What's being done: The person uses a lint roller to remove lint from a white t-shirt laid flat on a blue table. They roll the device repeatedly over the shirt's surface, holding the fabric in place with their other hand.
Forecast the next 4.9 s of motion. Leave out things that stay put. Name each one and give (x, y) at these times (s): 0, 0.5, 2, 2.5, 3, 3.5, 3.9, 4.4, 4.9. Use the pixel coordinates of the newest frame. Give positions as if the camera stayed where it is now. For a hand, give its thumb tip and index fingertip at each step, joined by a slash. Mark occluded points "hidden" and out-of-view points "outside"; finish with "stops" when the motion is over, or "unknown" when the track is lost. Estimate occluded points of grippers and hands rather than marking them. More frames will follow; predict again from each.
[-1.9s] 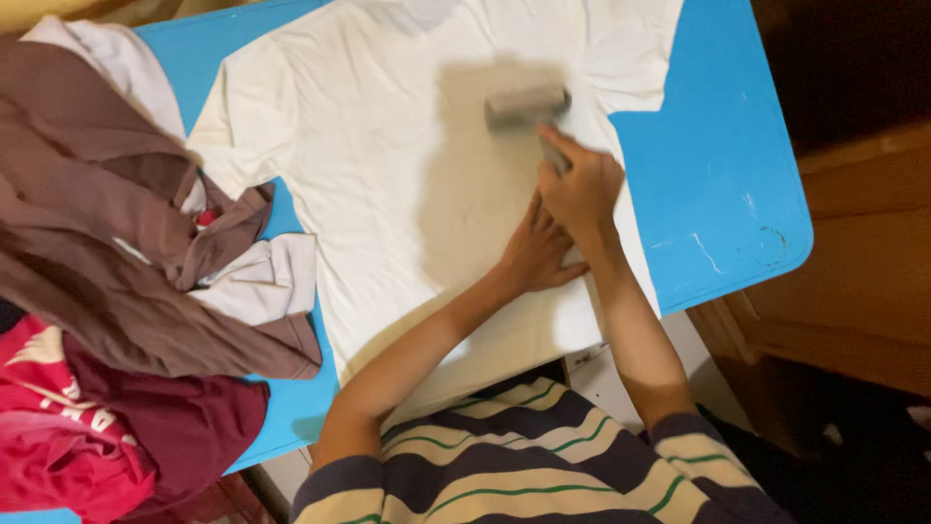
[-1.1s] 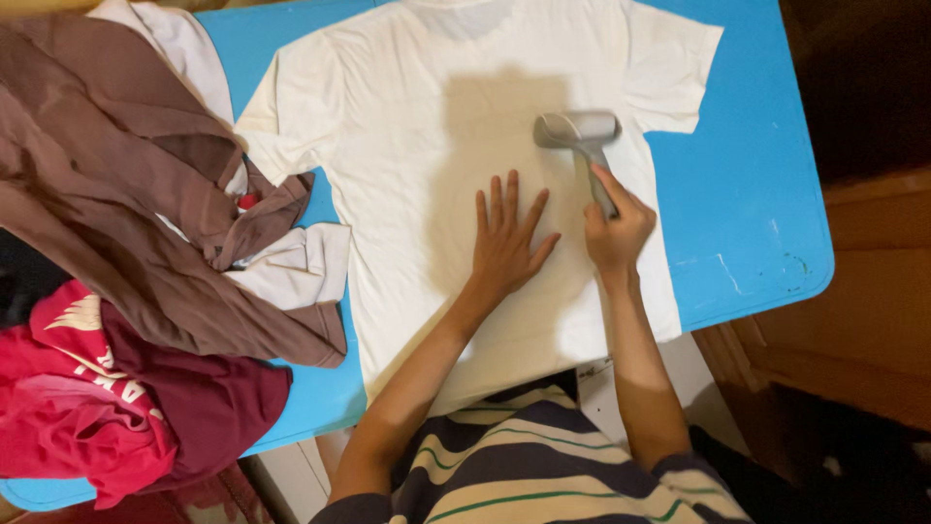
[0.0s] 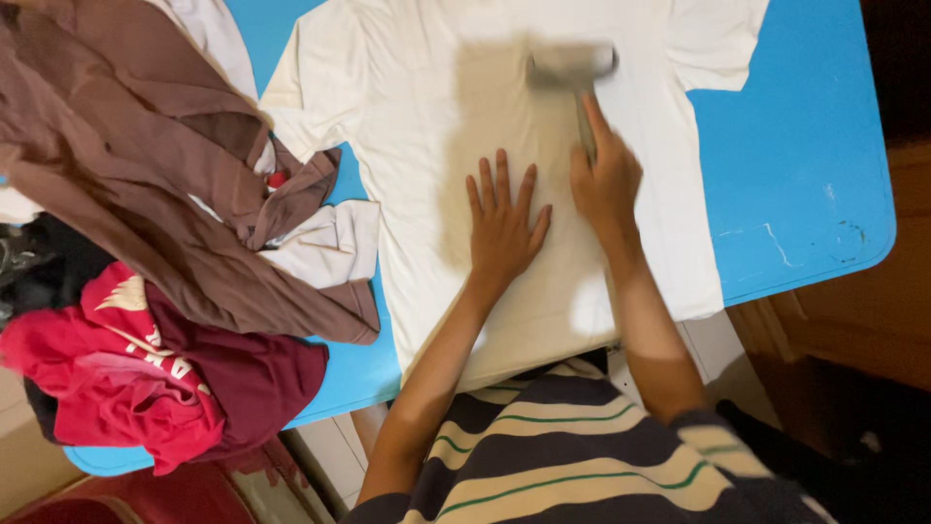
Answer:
gray lint roller: (576, 76) outside (450, 77) (437, 21) (418, 104) (399, 11) (430, 106) outside (428, 162)
left hand: (548, 208)/(530, 166) (514, 203)/(499, 162) (448, 217)/(425, 181) (444, 216)/(422, 182) (448, 219)/(423, 181) (441, 218)/(421, 187) (440, 226)/(415, 193) stops
right hand: (582, 149)/(592, 96) (563, 76)/(576, 17) (462, 150)/(462, 94) (467, 96)/(461, 37) (447, 172)/(437, 119) (427, 53)/(421, 7) (441, 165)/(441, 114) (412, 2)/outside (448, 229)/(444, 178)

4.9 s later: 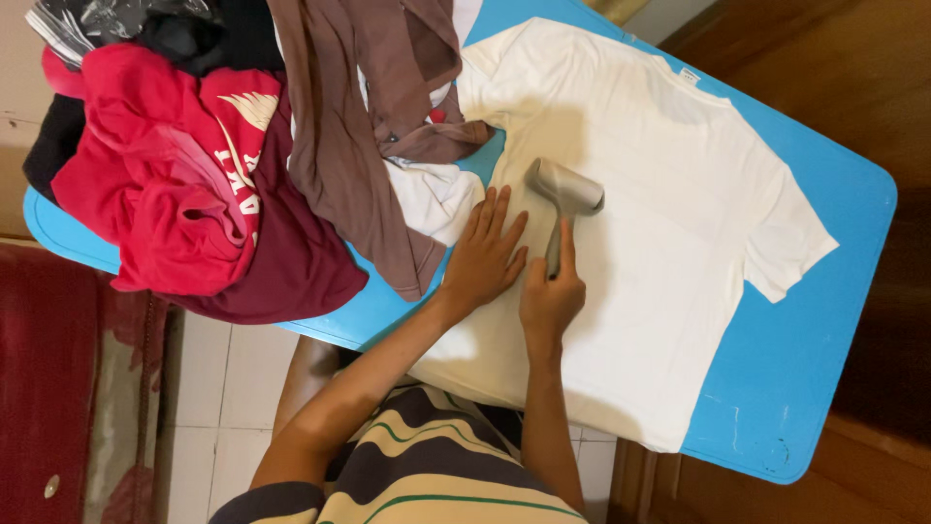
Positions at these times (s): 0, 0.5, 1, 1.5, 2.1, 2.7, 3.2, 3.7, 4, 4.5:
gray lint roller: (564, 198) (611, 61) (532, 279) (561, 137) (546, 213) (565, 223) (576, 188) (634, 82) (548, 214) (568, 139)
left hand: (524, 250)/(522, 212) (526, 255)/(524, 219) (494, 300)/(493, 272) (479, 308)/(477, 277) (477, 312)/(466, 273) (490, 305)/(485, 275) (518, 308)/(520, 271) (515, 301)/(516, 268) (512, 155)/(523, 134) (506, 117)/(500, 105)
right hand: (543, 260)/(565, 218) (622, 98)/(632, 67) (516, 351)/(539, 310) (554, 183)/(574, 141) (525, 279)/(546, 233) (550, 299)/(572, 251) (538, 248)/(569, 208) (602, 150)/(640, 105) (545, 296)/(583, 256) (537, 205)/(564, 162)

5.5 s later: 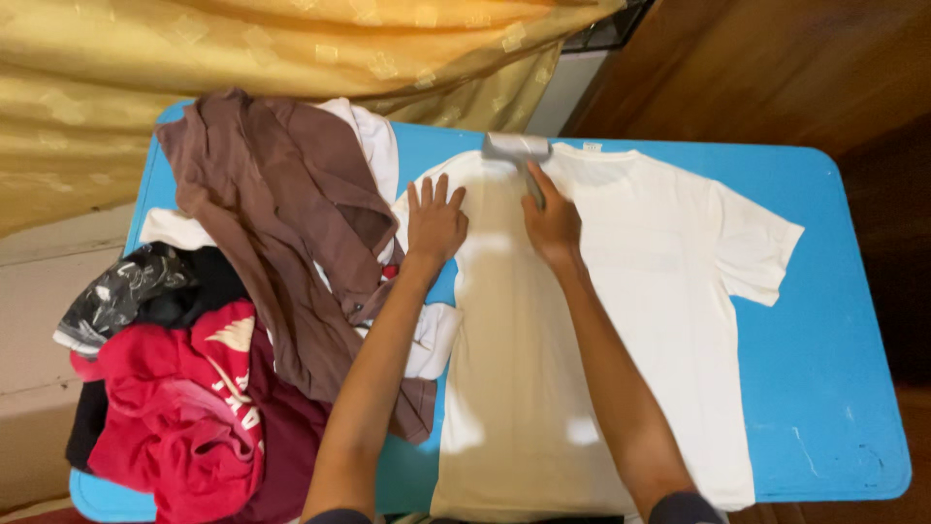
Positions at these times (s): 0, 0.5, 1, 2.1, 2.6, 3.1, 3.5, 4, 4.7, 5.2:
gray lint roller: (518, 154) (533, 227) (564, 208) (640, 240) (670, 191) (680, 222) (703, 203) (665, 290) (696, 247) (693, 272)
left hand: (458, 218)/(459, 191) (461, 222)/(477, 179) (484, 201)/(494, 175) (580, 204)/(581, 178) (580, 210)/(580, 182) (582, 210)/(584, 182) (581, 209)/(582, 183) (580, 210)/(582, 183) (573, 206)/(576, 181) (691, 227)/(691, 227)
right hand: (527, 197)/(531, 163) (533, 281)/(539, 250) (569, 259)/(572, 225) (625, 287)/(638, 255) (653, 241)/(676, 208) (654, 265)/(674, 237) (683, 256)/(707, 226) (648, 346)/(667, 317) (673, 308)/(697, 281) (678, 331)/(692, 302)

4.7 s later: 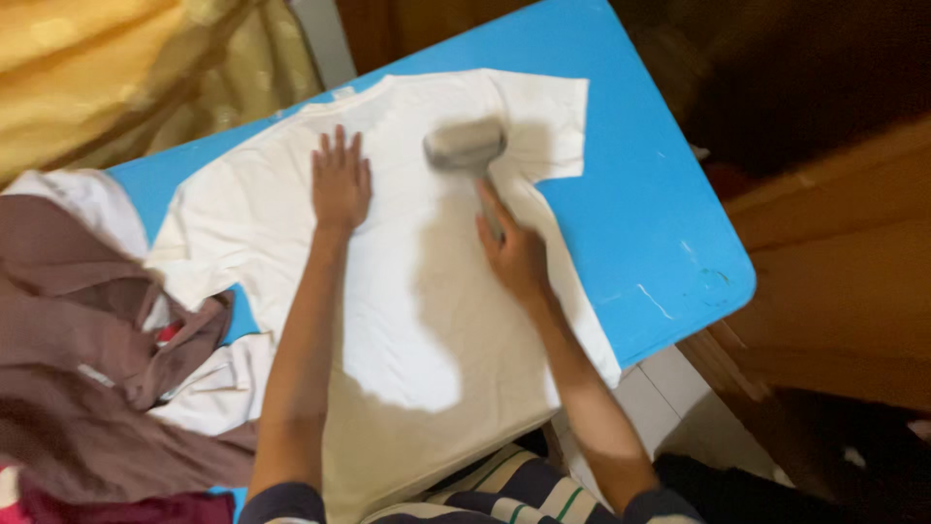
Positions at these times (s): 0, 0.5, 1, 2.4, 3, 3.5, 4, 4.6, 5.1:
gray lint roller: (468, 156) (479, 182) (545, 320) (562, 302) (493, 247) (554, 383) (457, 242) (511, 368) (401, 282)
left hand: (366, 161)/(357, 134) (469, 133)/(479, 130) (483, 161)/(489, 157) (485, 184)/(491, 158) (413, 203)/(418, 181) (412, 217)/(413, 192) (391, 221)/(397, 194) (389, 225)/(392, 199) (336, 249)/(332, 220)
right hand: (478, 225)/(486, 189) (492, 246)/(494, 212) (566, 377)/(564, 340) (584, 366)/(592, 321) (514, 303)/(524, 253) (589, 437)/(579, 377) (473, 293)/(479, 234) (542, 430)/(537, 367) (414, 348)/(408, 292)

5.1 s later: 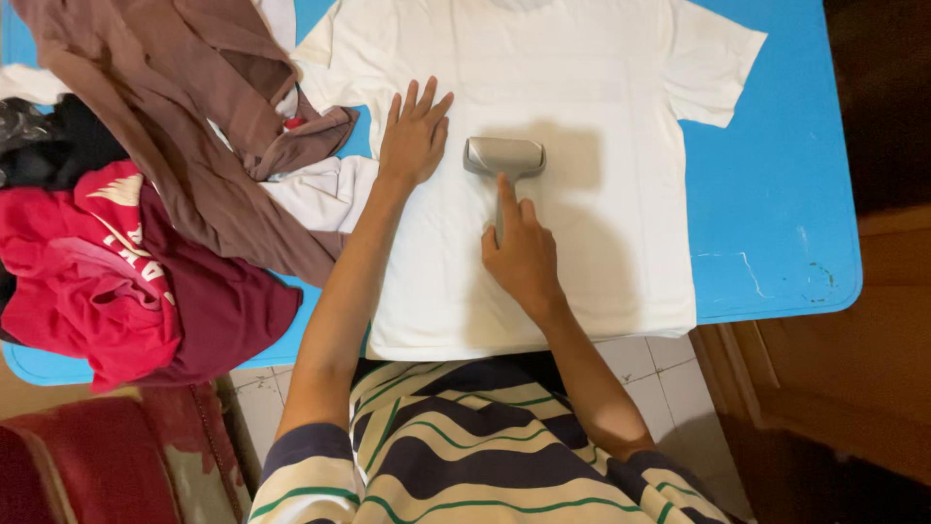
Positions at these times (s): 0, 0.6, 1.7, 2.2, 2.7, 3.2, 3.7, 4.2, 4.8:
gray lint roller: (505, 167) (501, 275) (477, 184) (455, 295) (459, 217) (489, 239) (470, 166) (440, 278) (524, 218)
left hand: (444, 123)/(450, 95) (446, 128)/(452, 100) (424, 127)/(431, 87) (411, 120)/(415, 88) (419, 126)/(427, 97) (405, 180)/(405, 148) (403, 351)/(368, 321) (386, 329)/(356, 299) (417, 126)/(395, 93)
right hand: (490, 234)/(507, 179) (488, 333)/(497, 293) (461, 241)/(473, 201) (443, 355)/(451, 315) (438, 272)/(453, 236) (481, 297)/(492, 259) (452, 215)/(467, 182) (432, 332)/(443, 293) (512, 275)/(533, 248)

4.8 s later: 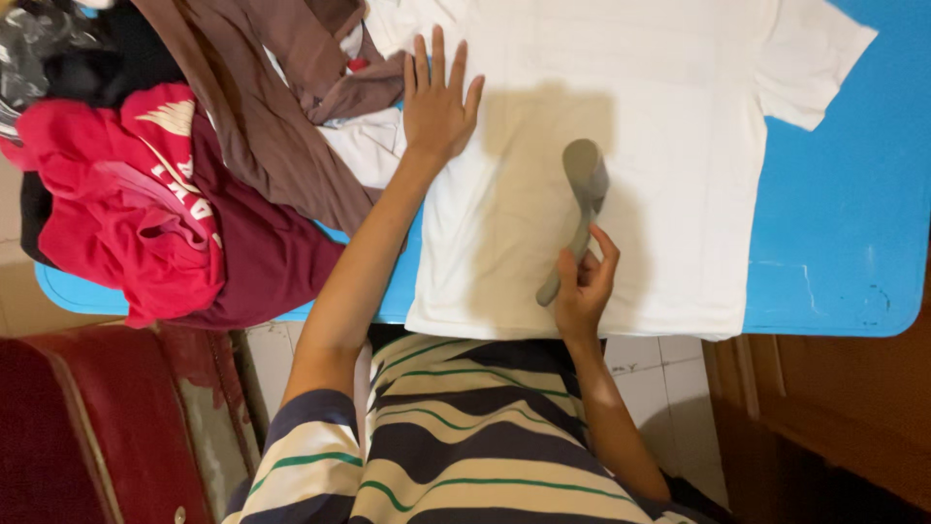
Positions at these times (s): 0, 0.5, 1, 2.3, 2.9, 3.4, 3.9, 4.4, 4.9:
gray lint roller: (586, 194) (556, 187) (481, 307) (484, 116) (485, 126) (490, 124) outside (517, 30) outside
left hand: (481, 77)/(463, 36) (449, 167)/(438, 140) (434, 336)/(405, 301) (432, 322)/(424, 303) (493, 254)/(475, 211) (482, 187)/(480, 139) (497, 177)/(475, 132) stops
right hand: (565, 252)/(589, 227) (534, 250)/(561, 210) (465, 369)/(477, 325) (465, 163)/(482, 127) (469, 172)/(482, 132) (476, 164)/(492, 122) (498, 21)/outside (517, 71)/(525, 36) (486, 29)/outside

